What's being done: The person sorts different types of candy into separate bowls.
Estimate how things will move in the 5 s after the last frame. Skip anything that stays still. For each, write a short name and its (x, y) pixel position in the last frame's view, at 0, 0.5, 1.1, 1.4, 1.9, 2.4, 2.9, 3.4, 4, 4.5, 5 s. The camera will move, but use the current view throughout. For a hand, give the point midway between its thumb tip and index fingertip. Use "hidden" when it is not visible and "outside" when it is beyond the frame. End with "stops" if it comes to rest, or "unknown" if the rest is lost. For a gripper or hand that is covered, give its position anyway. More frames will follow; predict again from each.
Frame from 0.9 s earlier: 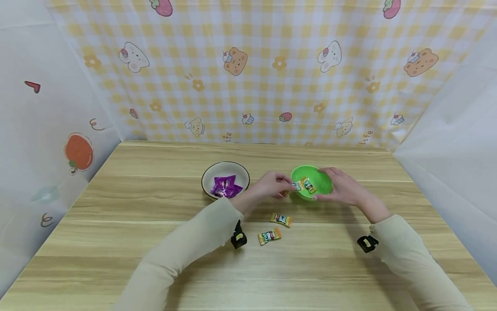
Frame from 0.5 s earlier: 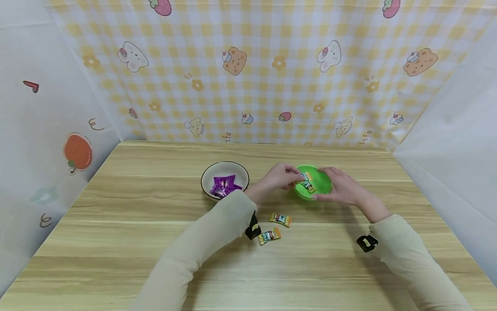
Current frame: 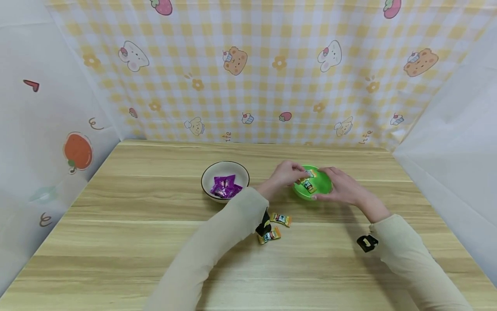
yellow-orange wrapped candy: (307, 176) (304, 187) (304, 187) (304, 187) (304, 187) (304, 187) (304, 187) (304, 187) (304, 187) (304, 187) hidden
yellow-orange wrapped candy: (282, 219) (282, 219) (282, 219) (282, 219) (282, 219) (283, 220) (280, 218) (281, 215) (292, 194) (300, 177) (311, 189)
left hand: (307, 176) (304, 176) (284, 198) (281, 207) (283, 216) (283, 221) (280, 221) (285, 215) (295, 193) (302, 179) (308, 175)

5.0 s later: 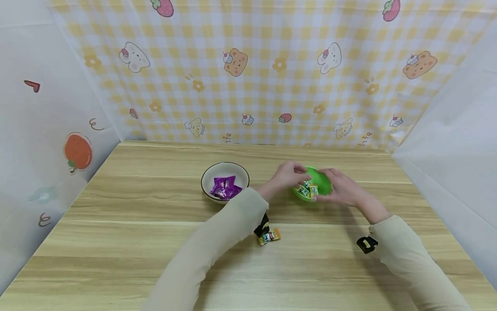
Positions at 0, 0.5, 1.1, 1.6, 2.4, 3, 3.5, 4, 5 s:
yellow-orange wrapped candy: (269, 237) (269, 237) (269, 237) (269, 237) (270, 236) (273, 226) (284, 204) (297, 186) (307, 188)
left hand: (308, 176) (299, 187) (284, 219) (271, 229) (271, 239) (276, 228) (286, 204) (298, 186) (304, 179)

